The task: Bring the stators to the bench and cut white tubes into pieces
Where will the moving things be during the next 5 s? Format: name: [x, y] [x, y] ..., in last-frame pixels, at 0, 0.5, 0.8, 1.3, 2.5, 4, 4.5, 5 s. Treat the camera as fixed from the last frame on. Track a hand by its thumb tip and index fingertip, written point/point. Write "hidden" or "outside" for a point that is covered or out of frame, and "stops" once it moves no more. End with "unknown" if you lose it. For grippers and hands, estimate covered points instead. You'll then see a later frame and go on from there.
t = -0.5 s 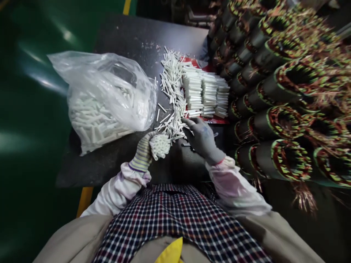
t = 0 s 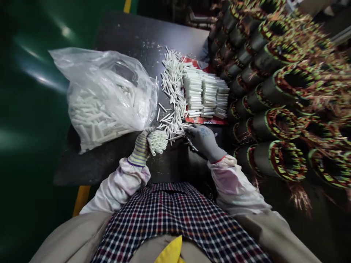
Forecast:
thin white tube: hidden [175, 136] [173, 138] [170, 142] [167, 142] hidden hidden hidden
thin white tube: hidden hidden hidden hidden hidden [188, 124] [191, 127] [177, 137]
right hand: [187, 133]/[186, 131] [182, 133]/[182, 130] [177, 142]/[176, 140] [176, 145]/[176, 145] [170, 145]/[171, 146] [189, 128]/[191, 128] [194, 126]/[195, 127] [182, 142]/[182, 143]

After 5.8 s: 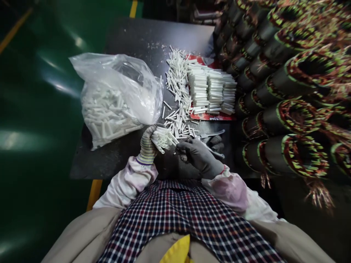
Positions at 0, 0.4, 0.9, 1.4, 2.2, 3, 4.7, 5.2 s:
bundle of white tubes: [163, 140] [162, 138] [162, 140] [155, 135] [159, 138] [164, 141] hidden [159, 137]
left hand: [154, 126]/[161, 127] [155, 126]/[161, 126] [157, 125]/[160, 127] [150, 123]/[158, 124] [153, 124]/[160, 125] [162, 127]/[165, 129] unknown
right hand: [176, 146]/[179, 149] [175, 141]/[176, 143] [181, 143]/[182, 147] [186, 136]/[185, 138] [182, 151]/[182, 148] [176, 148]/[174, 144] [175, 155]/[177, 156] [174, 150]/[175, 152]

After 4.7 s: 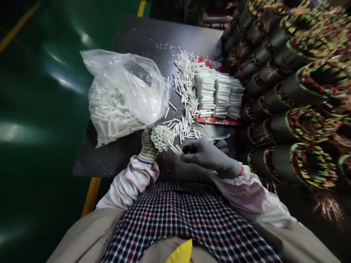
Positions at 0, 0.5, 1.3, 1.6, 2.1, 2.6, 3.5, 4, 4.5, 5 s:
few thin white tubes: [177, 150] [178, 145] [171, 135] hidden hidden hidden hidden hidden hidden hidden
right hand: [181, 157]/[183, 158] [180, 152]/[181, 154] [174, 135]/[176, 138] [182, 137]/[181, 140] [182, 136]/[182, 142] [183, 128]/[185, 129] [177, 148]/[178, 150] [188, 133]/[187, 131] [208, 138]/[205, 137] [196, 134]/[193, 134]

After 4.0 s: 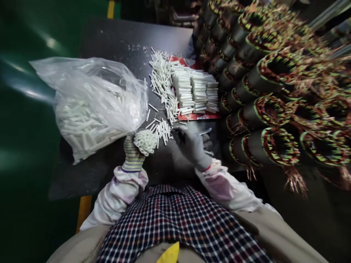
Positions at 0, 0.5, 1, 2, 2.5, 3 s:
few thin white tubes: hidden hidden hidden [167, 141] [154, 152] [156, 145]
left hand: [138, 130]/[144, 130] [134, 129]/[142, 129] [130, 128]/[139, 129] [136, 129]/[142, 129] [140, 129]/[146, 132] [142, 132]/[144, 136]
right hand: [170, 135]/[169, 132] [192, 136]/[189, 135] [179, 133]/[177, 134] [170, 147]/[172, 151] [158, 160]/[161, 162] [163, 153]/[167, 155]

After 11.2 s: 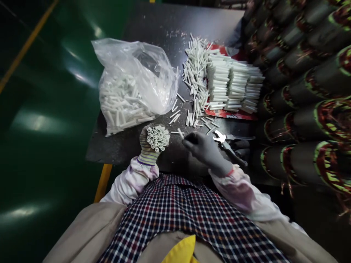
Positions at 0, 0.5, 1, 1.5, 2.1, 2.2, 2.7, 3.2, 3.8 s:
bundle of white tubes: [158, 137] [167, 141] [203, 134] [222, 125] [249, 118] [248, 118] [248, 121] stops
thin white tube: [181, 134] [180, 152] hidden hidden hidden hidden hidden hidden hidden
left hand: [149, 124]/[155, 126] [161, 126]/[170, 128] unknown
right hand: [183, 141]/[183, 142] [184, 153]/[190, 158] [197, 138]/[200, 112] [229, 121]/[229, 109] [272, 112]/[258, 113] [271, 112]/[258, 113] [271, 113]/[258, 114] stops

